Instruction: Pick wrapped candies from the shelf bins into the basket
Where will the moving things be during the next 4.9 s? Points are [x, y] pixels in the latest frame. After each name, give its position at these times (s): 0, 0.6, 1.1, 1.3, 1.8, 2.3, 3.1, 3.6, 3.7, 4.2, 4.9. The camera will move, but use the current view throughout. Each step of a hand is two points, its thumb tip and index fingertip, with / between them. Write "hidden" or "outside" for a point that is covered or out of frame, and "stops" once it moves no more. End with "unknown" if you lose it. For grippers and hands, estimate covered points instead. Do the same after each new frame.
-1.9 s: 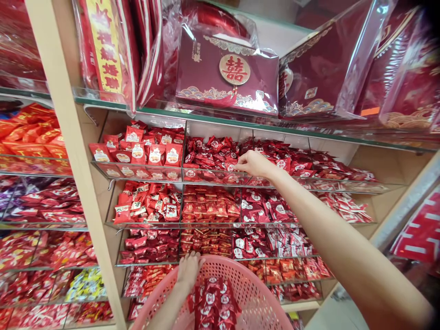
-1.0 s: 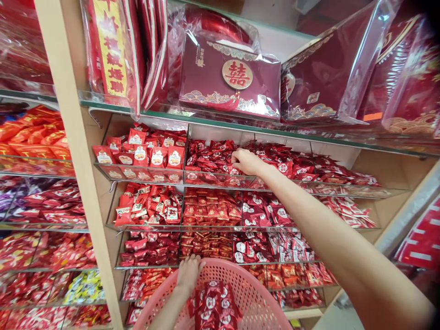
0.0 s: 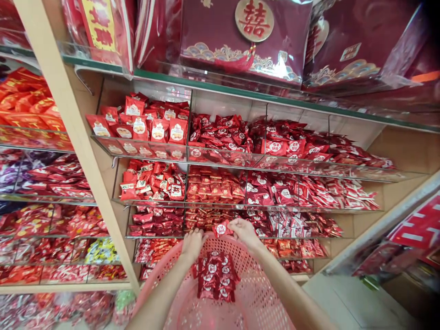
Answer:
pink plastic basket: [219, 293] [213, 297] [214, 292] [209, 280] [212, 269] [213, 259] [212, 249] [212, 245] [213, 245] [212, 249] [213, 259]
red wrapped candy: [221, 229] [207, 266] [194, 278] [188, 284] [188, 284] hidden hidden hidden hidden hidden hidden
right hand: [227, 225]/[230, 227] [212, 264]/[213, 256] unknown

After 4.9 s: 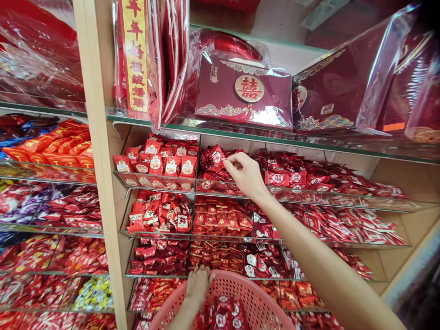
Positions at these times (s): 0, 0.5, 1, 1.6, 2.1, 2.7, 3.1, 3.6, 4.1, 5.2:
pink plastic basket: [223, 307] outside outside outside outside outside outside outside outside outside
red wrapped candy: [217, 158] [221, 259] [213, 318] hidden hidden hidden hidden hidden hidden hidden
right hand: [225, 163]/[225, 169] [230, 254]/[232, 258] [211, 308]/[209, 316] [213, 324]/[203, 311] [204, 324]/[209, 305] [208, 324]/[205, 306] [208, 327]/[205, 306] [209, 319]/[196, 313] [213, 294]/[210, 294] [246, 195]/[245, 199]

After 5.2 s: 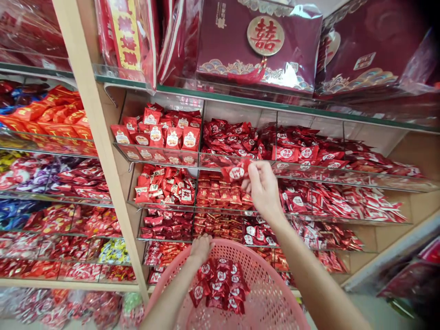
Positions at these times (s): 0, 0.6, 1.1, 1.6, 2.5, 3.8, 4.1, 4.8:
pink plastic basket: [225, 295] [223, 310] [220, 312] [222, 313] [224, 316] [224, 307] [225, 296] [223, 281]
red wrapped candy: [236, 172] [235, 233] [227, 250] [221, 266] hidden hidden hidden hidden
right hand: [250, 166]/[249, 171] [235, 226]/[237, 229] unknown

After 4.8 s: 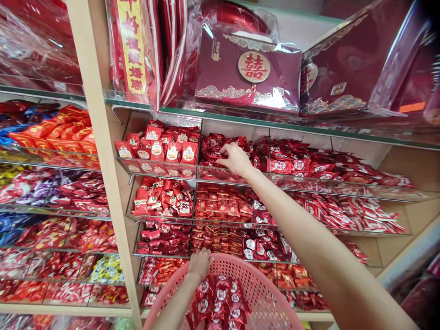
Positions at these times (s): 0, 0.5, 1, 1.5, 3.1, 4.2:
pink plastic basket: [223, 301] [223, 295] [223, 307] [221, 323] outside [222, 295]
red wrapped candy: [219, 157] [222, 150] [228, 186] [225, 246] [214, 279] hidden
left hand: [211, 257]/[211, 257] [211, 257]/[211, 257] [212, 257]/[211, 257] [211, 258]/[213, 254] [209, 262]/[211, 265] [207, 267]/[209, 267]
right hand: [218, 160]/[221, 153] [229, 144]/[226, 146] [239, 185]/[236, 185] [232, 246]/[234, 249] [220, 282]/[222, 279] [231, 157]/[234, 155]

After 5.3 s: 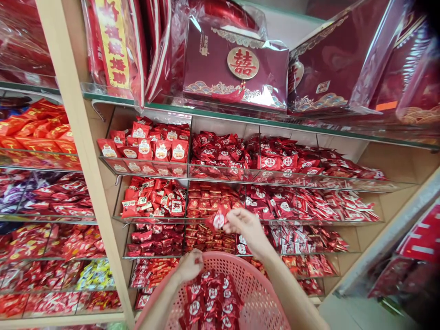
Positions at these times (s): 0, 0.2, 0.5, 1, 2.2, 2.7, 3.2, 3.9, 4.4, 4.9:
pink plastic basket: [214, 300] [214, 313] [215, 324] [215, 325] [218, 327] [223, 329] outside outside outside [222, 313]
red wrapped candy: [219, 219] [216, 254] [217, 261] [218, 266] [221, 267] [206, 300] hidden hidden hidden hidden
left hand: [200, 265]/[203, 267] [203, 268]/[207, 266] [210, 269]/[207, 271] [211, 269]/[209, 271] [210, 248]/[210, 262] [211, 244]/[212, 262] unknown
right hand: [228, 215]/[227, 218] [221, 246]/[223, 250] [221, 252]/[223, 255] [219, 256]/[220, 260] [221, 271]/[225, 272] [208, 307]/[210, 304] [201, 308]/[204, 290] [209, 320]/[199, 296] [206, 321]/[201, 296] [211, 268]/[213, 265]

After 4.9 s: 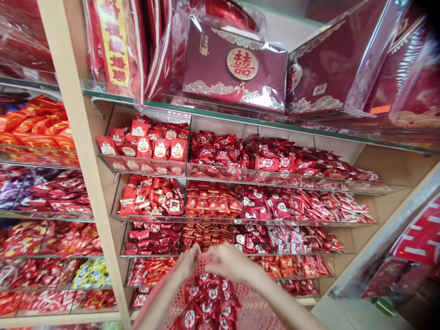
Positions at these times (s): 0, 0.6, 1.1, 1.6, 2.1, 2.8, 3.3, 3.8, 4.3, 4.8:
pink plastic basket: [217, 312] [214, 295] [217, 307] [214, 326] outside outside outside outside [216, 316] [214, 303]
red wrapped candy: hidden [230, 168] [237, 153] [213, 270] [196, 298] hidden hidden hidden hidden hidden
right hand: [208, 267]/[210, 264] [226, 164]/[222, 164] [239, 148]/[239, 146] [208, 263]/[209, 261] [197, 312]/[192, 292] outside/[185, 319] [187, 329]/[183, 308] outside/[180, 296] outside/[172, 304] [206, 219]/[205, 223]

